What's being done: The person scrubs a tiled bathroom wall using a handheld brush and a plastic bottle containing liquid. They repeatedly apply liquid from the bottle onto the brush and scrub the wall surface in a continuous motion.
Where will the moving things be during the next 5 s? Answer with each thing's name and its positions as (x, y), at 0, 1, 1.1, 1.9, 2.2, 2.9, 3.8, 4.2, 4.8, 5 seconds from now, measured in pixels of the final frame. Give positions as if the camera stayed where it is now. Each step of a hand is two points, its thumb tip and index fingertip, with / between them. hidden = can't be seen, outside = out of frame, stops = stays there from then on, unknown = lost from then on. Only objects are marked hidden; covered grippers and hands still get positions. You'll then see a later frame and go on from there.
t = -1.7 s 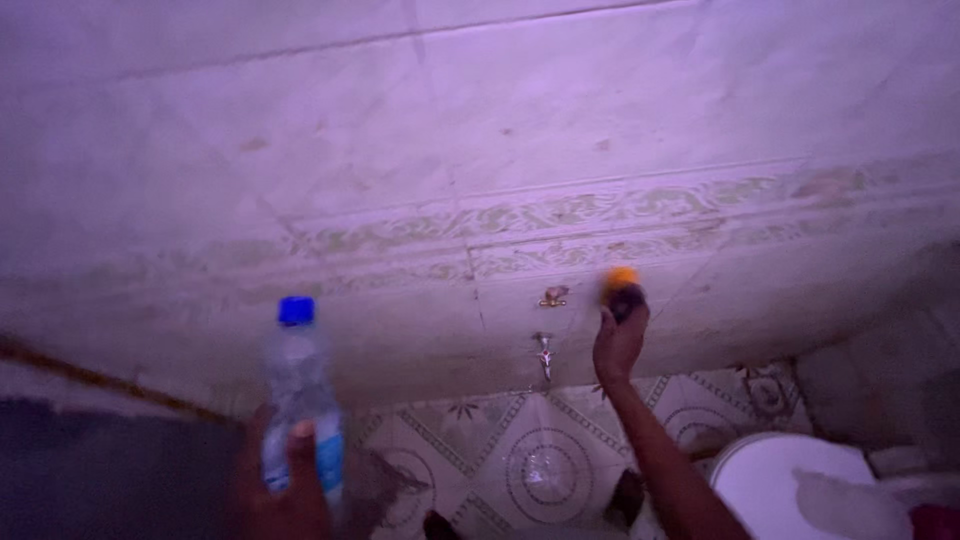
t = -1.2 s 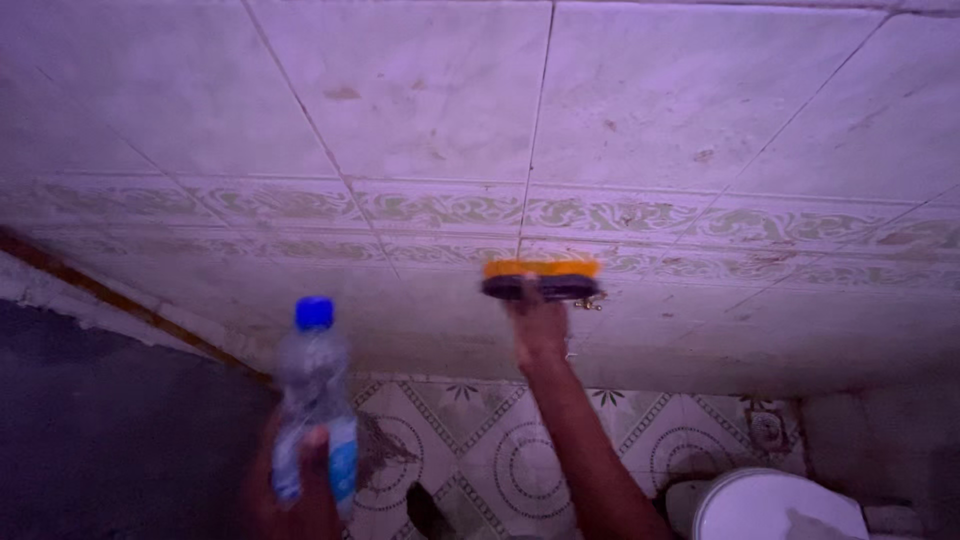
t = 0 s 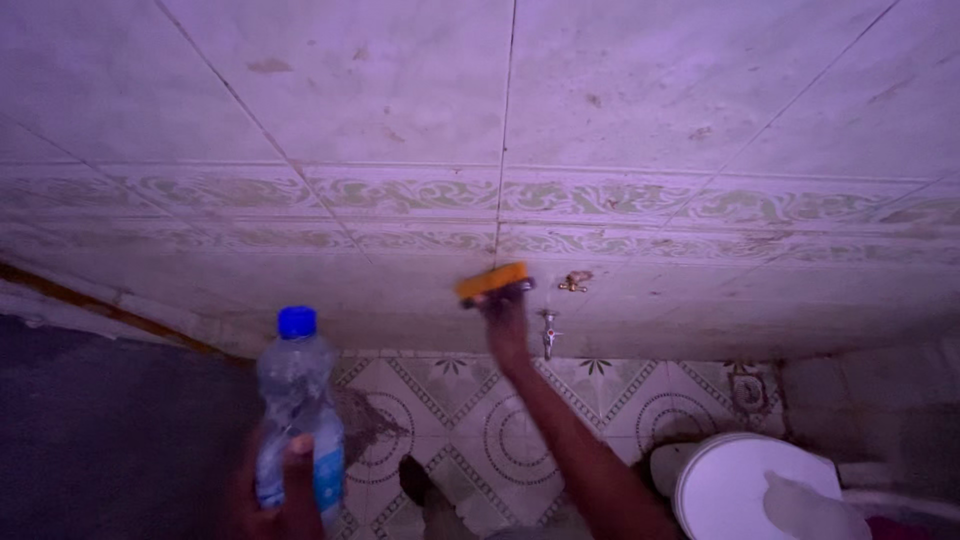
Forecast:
clear plastic bottle with blue cap: hidden hidden hidden (353, 273) (376, 270) (374, 292) (263, 278) (326, 291) (282, 291) (285, 288)
scrub brush with orange bristles: (495, 285) (576, 302) (516, 297) (435, 293) (452, 295) (491, 282) (464, 292) (445, 290) (438, 272) (397, 244)
right hand: (484, 307)/(495, 297) (556, 296)/(581, 290) (512, 293)/(525, 288) (432, 282)/(422, 278) (447, 290)/(437, 288) (470, 288)/(494, 282) (456, 294)/(504, 294) (448, 295)/(462, 293) (416, 272)/(445, 276) (390, 267)/(431, 255)

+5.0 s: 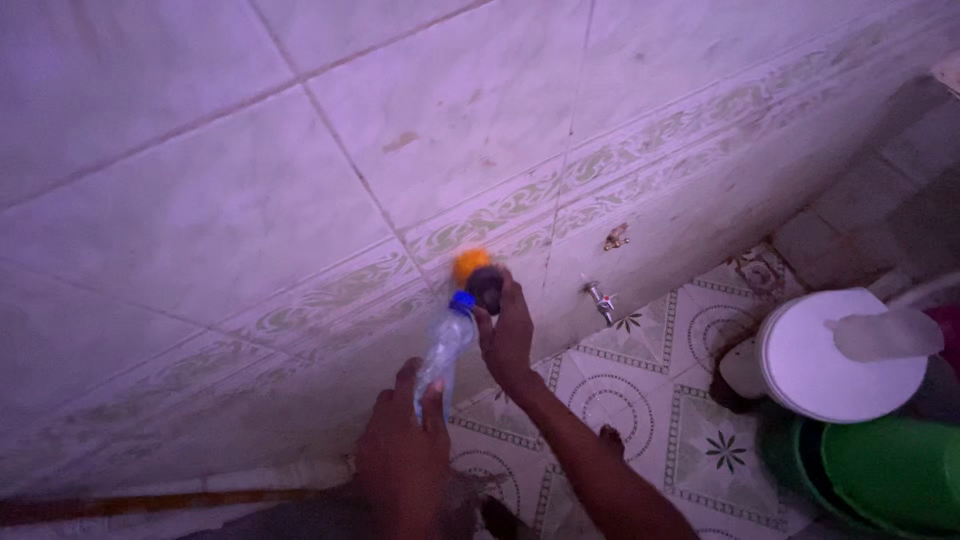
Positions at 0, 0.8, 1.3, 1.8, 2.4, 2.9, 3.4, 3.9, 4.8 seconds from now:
clear plastic bottle with blue cap: (444, 354) (452, 327) (443, 308) (380, 351) (330, 396) (337, 406) (389, 389) (386, 393) (413, 343)
scrub brush with orange bristles: (478, 279) (602, 237) (503, 288) (476, 273) (429, 314) (446, 251) (523, 228) (521, 309) (531, 220)
left hand: (433, 384)/(410, 358) (445, 378)/(417, 344) (429, 336)/(417, 325) (376, 394)/(341, 368) (322, 438)/(286, 406) (330, 462)/(289, 420) (384, 426)/(346, 394) (384, 432)/(348, 403) (403, 397)/(366, 345)
right hand: (484, 301)/(512, 272) (584, 249)/(625, 246) (504, 285)/(494, 277) (467, 296)/(498, 272) (449, 330)/(452, 293) (464, 267)/(509, 230) (546, 235)/(541, 216) (517, 292)/(521, 281) (505, 245)/(564, 218)

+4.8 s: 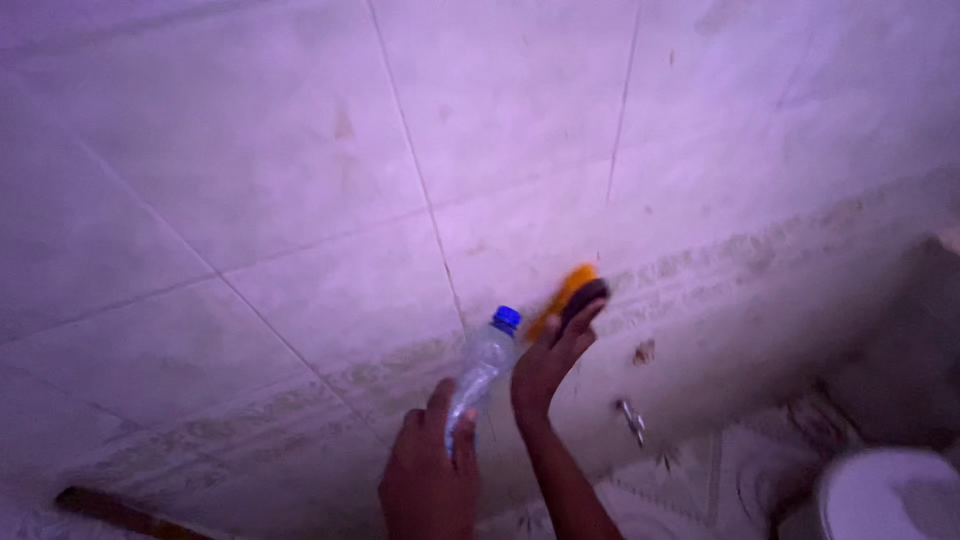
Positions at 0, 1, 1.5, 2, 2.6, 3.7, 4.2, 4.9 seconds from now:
clear plastic bottle with blue cap: (478, 378) (483, 299) (462, 289) (383, 306) (318, 356) outside (581, 404) (502, 421)
scrub brush with orange bristles: (569, 305) (552, 288) (523, 309) (500, 312) (501, 218) (624, 252) (801, 275) (891, 190)
left hand: (468, 417)/(444, 377) (487, 355)/(440, 308) (419, 297)/(420, 290) (407, 293)/(405, 287) (353, 441)/(277, 416) (454, 518)/(409, 497) (588, 429)/(549, 407) (552, 409)/(514, 390)
right hand: (548, 321)/(594, 305) (554, 306)/(521, 291) (535, 329)/(481, 345) (523, 316)/(471, 331) (536, 255)/(496, 239) (642, 259)/(626, 245) (673, 231)/(669, 213) (853, 215)/(890, 198)

